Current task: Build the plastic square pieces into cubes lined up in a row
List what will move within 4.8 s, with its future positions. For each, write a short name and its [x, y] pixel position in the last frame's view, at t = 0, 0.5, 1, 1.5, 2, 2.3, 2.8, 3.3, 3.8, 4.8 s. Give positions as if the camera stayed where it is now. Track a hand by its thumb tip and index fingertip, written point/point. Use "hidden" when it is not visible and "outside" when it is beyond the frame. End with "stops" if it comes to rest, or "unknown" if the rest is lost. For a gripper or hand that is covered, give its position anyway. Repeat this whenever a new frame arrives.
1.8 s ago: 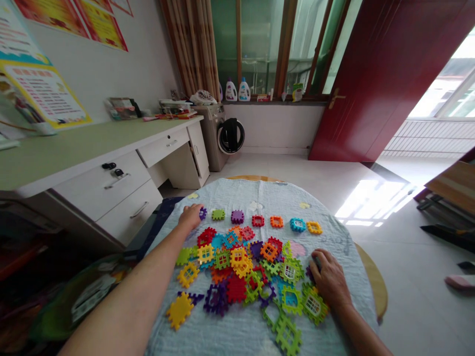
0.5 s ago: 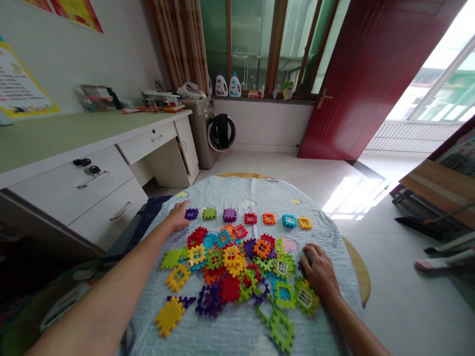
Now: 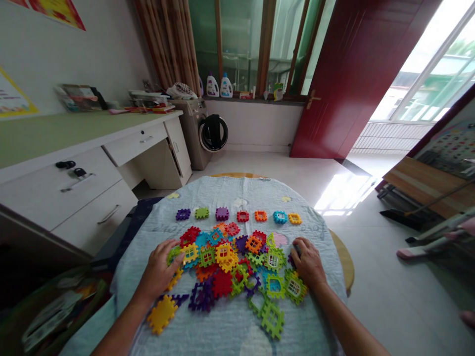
solid yellow square piece: [162, 313] [162, 313] [162, 313] [162, 313] [162, 313] [165, 316] [182, 293] [195, 286] [209, 260] [229, 254]
left hand: [182, 252]/[181, 244] [182, 256]/[182, 248] [186, 261]/[183, 248] [188, 263]/[184, 248] [180, 269]/[175, 247] [167, 331]/[176, 294] [184, 301]/[193, 274] [200, 294]/[202, 265] [212, 269]/[215, 246] [229, 264]/[236, 238]

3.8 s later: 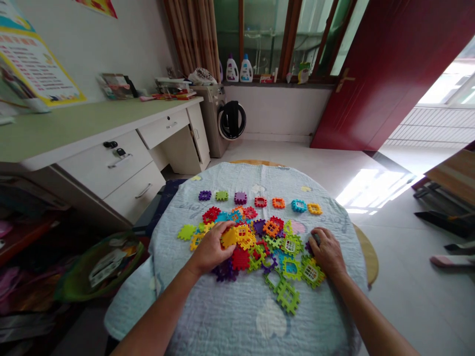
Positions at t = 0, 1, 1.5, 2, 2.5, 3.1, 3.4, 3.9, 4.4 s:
solid yellow square piece: [229, 236] [247, 233] [249, 241] [250, 237] [249, 239] [249, 240] [256, 231] stops
left hand: [232, 244]/[235, 225] [248, 242]/[254, 220] [212, 234]/[207, 221] [193, 222]/[193, 219] [201, 221]/[200, 218] stops
right hand: [311, 237]/[311, 234] [311, 237]/[310, 234] [299, 228]/[297, 224] [252, 244]/[245, 223] [252, 254]/[248, 231] [250, 253]/[245, 236] [259, 242]/[250, 225] [261, 243]/[252, 225] [258, 241]/[254, 231]

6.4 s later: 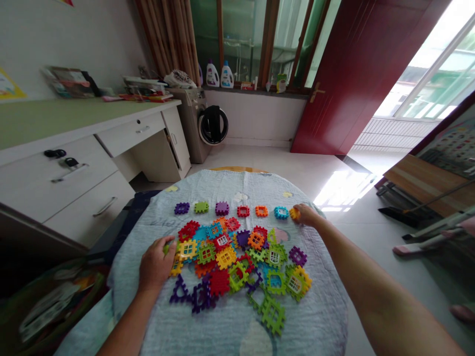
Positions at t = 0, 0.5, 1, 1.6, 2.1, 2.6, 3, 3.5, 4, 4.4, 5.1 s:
solid lime green square piece: [167, 247] [167, 247] [167, 247] [167, 247] [167, 247] [167, 247] [167, 247] [165, 257] [162, 256] [158, 255] [159, 262]
left hand: [174, 243]/[174, 240] [173, 242]/[174, 240] [173, 243]/[174, 240] [172, 244]/[173, 241] [172, 244]/[173, 241] [155, 246]/[159, 241] [152, 246]/[153, 240] [157, 265]/[171, 249] [179, 250]/[188, 242] [162, 242]/[171, 232] [150, 272]/[170, 254]
right hand: [297, 220]/[293, 211] [298, 220]/[294, 211] [298, 221]/[294, 206] [307, 243]/[312, 229] [304, 242]/[305, 237] stops

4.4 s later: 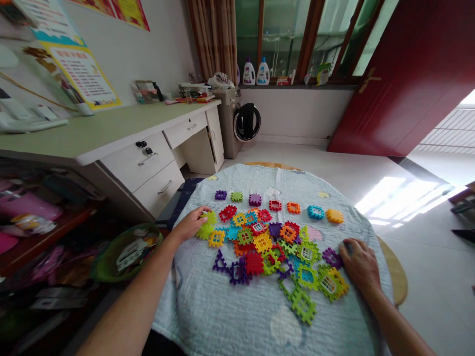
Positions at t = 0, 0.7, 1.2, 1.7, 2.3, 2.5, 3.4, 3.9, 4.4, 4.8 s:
solid lime green square piece: [206, 228] [206, 234] [201, 204] stops
left hand: [208, 220]/[213, 213] [198, 242]/[212, 231] [200, 211]/[202, 200] [200, 209]/[203, 200] [198, 208]/[204, 195] [198, 208]/[204, 198] [209, 210]/[214, 193] [252, 283]/[257, 265] [252, 276]/[253, 257] [253, 265]/[254, 247]

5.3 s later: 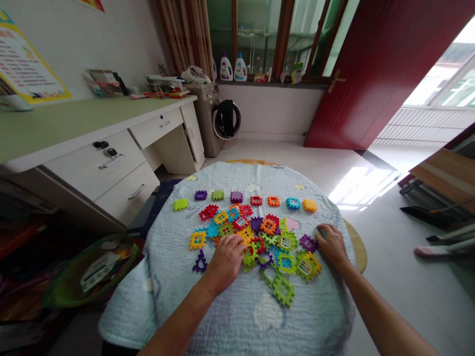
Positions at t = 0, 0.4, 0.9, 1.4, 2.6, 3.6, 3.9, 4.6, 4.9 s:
yellow window square piece: [246, 235] [246, 235] [246, 235] [239, 240] [271, 240] [248, 256] [248, 257] [296, 218] [311, 204]
left hand: [241, 257]/[248, 250] [208, 239]/[208, 233] [206, 239]/[205, 233] [204, 239]/[203, 234] [246, 240]/[248, 239] [197, 234]/[193, 229] stops
right hand: [319, 233]/[317, 228] [257, 255]/[251, 244] [268, 259]/[261, 259] [243, 247]/[237, 249] [276, 251]/[269, 233] [252, 266]/[248, 252] [253, 265]/[249, 252] [297, 226]/[292, 213] [311, 210]/[311, 198]

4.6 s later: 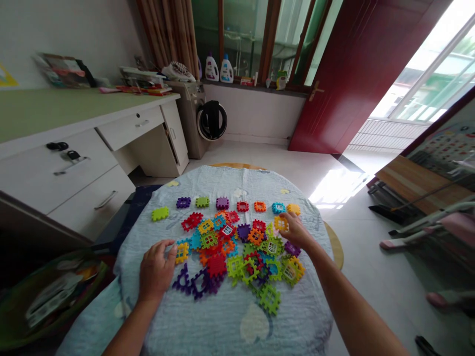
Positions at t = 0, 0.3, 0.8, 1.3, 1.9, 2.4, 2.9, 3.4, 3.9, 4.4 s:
yellow window square piece: [281, 223] [295, 208] stops
yellow window square piece: [206, 226] [206, 226] [206, 226] [206, 226] [206, 226] [206, 226] [206, 226] [206, 226] [208, 226] [192, 229]
left hand: [175, 247]/[174, 244] [175, 247]/[173, 244] [175, 246]/[174, 245] [175, 246]/[174, 245] [171, 247]/[174, 246] [176, 251]/[177, 245] [196, 251]/[198, 238] [194, 244]/[198, 244] [209, 230]/[210, 216] [194, 224]/[200, 220]
right hand: [282, 231]/[278, 218] [295, 214]/[295, 202] [294, 216]/[292, 202] [294, 215]/[291, 204] [295, 227]/[294, 214] [296, 244]/[298, 241] stops

